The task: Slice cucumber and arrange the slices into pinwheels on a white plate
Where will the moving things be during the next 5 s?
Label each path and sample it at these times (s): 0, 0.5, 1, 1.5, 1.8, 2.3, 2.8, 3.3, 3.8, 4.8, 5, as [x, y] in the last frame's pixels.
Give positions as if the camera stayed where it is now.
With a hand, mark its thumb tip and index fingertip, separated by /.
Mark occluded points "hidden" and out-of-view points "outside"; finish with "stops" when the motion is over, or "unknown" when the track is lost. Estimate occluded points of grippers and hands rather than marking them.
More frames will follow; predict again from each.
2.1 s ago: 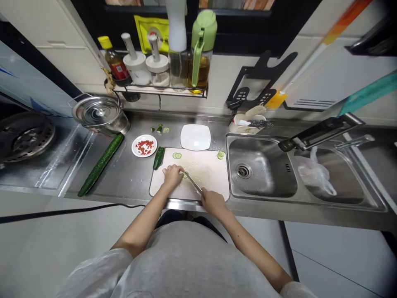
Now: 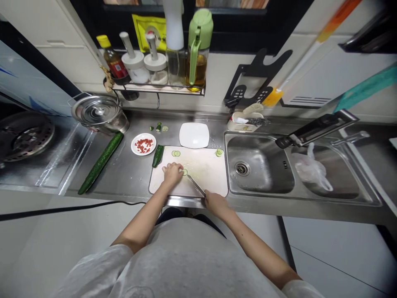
kitchen knife with black handle: [200, 189] [210, 187] [208, 186] [210, 186] [210, 186] [210, 187] [208, 185] [198, 188] stops
thin cucumber slice: [185, 172] [189, 180] [170, 174] hidden hidden hidden [165, 170] stops
thin cucumber slice: [177, 153] [177, 153] [177, 153] [177, 153] [177, 153] [178, 154] [185, 171] [184, 174] stops
left hand: [182, 171]/[183, 170] [189, 179]/[188, 179] [169, 173]/[169, 173] [172, 165]/[173, 162] [176, 157]/[176, 153] [176, 154]/[178, 152] [181, 170]/[185, 168] [179, 172]/[183, 169] stops
right hand: [207, 199]/[205, 197] [213, 194]/[213, 194] [212, 193]/[212, 193] [213, 193]/[214, 195] [214, 194]/[213, 194] [215, 195]/[214, 195] [212, 194]/[212, 194] [204, 195]/[204, 195] [203, 195]/[202, 194] stops

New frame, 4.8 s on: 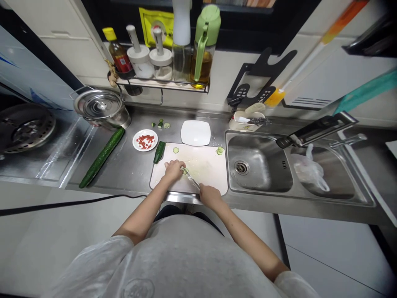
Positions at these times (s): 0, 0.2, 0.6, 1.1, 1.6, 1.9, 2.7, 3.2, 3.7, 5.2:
kitchen knife with black handle: [197, 185] [196, 186] [198, 187] [213, 187] [209, 185] [210, 186] [213, 185] [204, 184] [195, 185] [197, 187]
thin cucumber slice: [185, 171] [185, 172] [186, 172] [185, 172] [169, 173] [168, 171] stops
thin cucumber slice: [176, 150] [176, 150] [176, 150] [176, 150] [176, 150] [176, 150] [178, 152] [185, 169] stops
left hand: [181, 171]/[185, 169] [181, 171]/[185, 169] [182, 171]/[185, 168] [183, 171]/[186, 170] [168, 172]/[170, 170] [167, 170]/[169, 171] [175, 151]/[176, 149] [181, 168]/[184, 166] stops
right hand: [202, 192]/[200, 190] [203, 192]/[200, 191] [206, 197]/[203, 196] [216, 195]/[215, 196] [214, 193]/[213, 194] [215, 193]/[213, 194] [218, 194]/[216, 195] [209, 192]/[209, 193] [202, 192]/[200, 192] [205, 197]/[203, 195]

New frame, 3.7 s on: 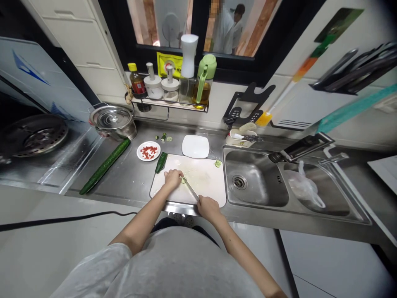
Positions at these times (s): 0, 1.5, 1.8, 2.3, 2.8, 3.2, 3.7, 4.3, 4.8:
kitchen knife with black handle: [194, 194] [196, 197] [197, 198] [198, 199] [199, 194] [213, 189] [223, 188] stops
thin cucumber slice: [184, 180] [184, 180] [184, 180] [182, 179] [170, 179] stops
left hand: [179, 178]/[183, 177] [180, 178]/[182, 177] [181, 179]/[182, 178] [178, 177]/[180, 176] [167, 179]/[168, 177] [174, 184]/[177, 176] [173, 183]/[176, 181] [184, 158]/[181, 153] [185, 152]/[184, 150]
right hand: [201, 201]/[199, 201] [204, 206]/[202, 205] [205, 208]/[203, 207] [203, 205]/[202, 207] [202, 199]/[203, 201] [214, 191]/[214, 192] [223, 189]/[225, 189] [225, 182]/[228, 183] [210, 153]/[211, 152]

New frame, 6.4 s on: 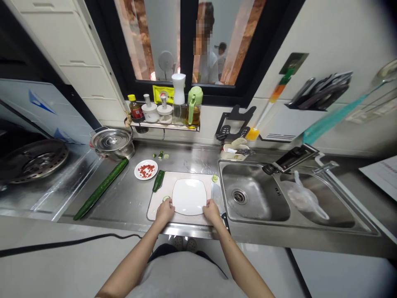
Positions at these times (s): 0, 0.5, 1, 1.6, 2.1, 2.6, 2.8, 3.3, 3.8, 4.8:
thin cucumber slice: [166, 199] [166, 199] [166, 199] [166, 198] [166, 199] [166, 199] [170, 196] [179, 198] [182, 193] [186, 190]
left hand: [171, 207]/[173, 203] [166, 205]/[165, 201] [164, 202]/[161, 198] [165, 199]/[163, 197] [164, 199]/[163, 199] [164, 197]/[164, 196] [170, 195]/[168, 193] [178, 194]/[176, 191] [181, 191]/[178, 187] [187, 190]/[184, 184]
right hand: [206, 208]/[205, 203] [205, 209]/[204, 204] [204, 210]/[204, 204] [203, 208]/[205, 201] [204, 205]/[206, 199] [203, 200]/[202, 196] [191, 196]/[189, 194] [182, 194]/[181, 196] [184, 194]/[181, 195] [189, 194]/[188, 195]

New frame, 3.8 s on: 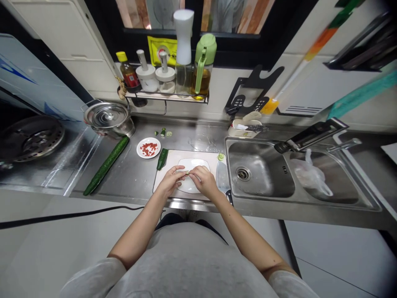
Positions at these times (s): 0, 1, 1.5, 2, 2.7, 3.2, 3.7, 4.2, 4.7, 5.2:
thin cucumber slice: hidden hidden hidden hidden hidden hidden [174, 172] [173, 177] [174, 178] [192, 182]
thin cucumber slice: [188, 173] [192, 169] [193, 165] stops
left hand: [187, 171]/[184, 167] [193, 170]/[190, 163] [193, 167]/[193, 160] [191, 164]/[193, 157] [192, 163]/[194, 160] [191, 163]/[194, 159] [175, 173]/[176, 169] [173, 178]/[173, 175] [172, 175]/[174, 175] [195, 177]/[192, 171]
right hand: [190, 174]/[188, 175] [195, 173]/[194, 175] [197, 170]/[195, 171] [196, 165]/[196, 166] [197, 164]/[196, 165] [196, 165]/[196, 165] [205, 173]/[203, 172] [206, 177]/[203, 178] [206, 178]/[203, 180] [194, 178]/[193, 180]

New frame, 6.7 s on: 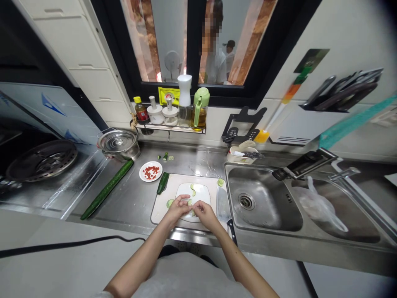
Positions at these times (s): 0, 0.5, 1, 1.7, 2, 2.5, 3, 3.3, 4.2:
thin cucumber slice: [191, 206] [190, 207] [191, 200] [191, 188] stops
left hand: [193, 205]/[190, 196] [192, 205]/[189, 196] [192, 201]/[189, 196] [190, 191]/[190, 187] [190, 190]/[190, 187] [190, 190]/[190, 187] [191, 188]/[190, 186] [185, 188]/[184, 188] [171, 203]/[170, 199]
right hand: [193, 206]/[194, 210] [190, 206]/[193, 209] [194, 199]/[195, 201] [196, 187]/[195, 187] [195, 187]/[195, 187] [195, 187]/[197, 186] [199, 188]/[201, 189] [204, 191]/[205, 193] [209, 206]/[208, 209]

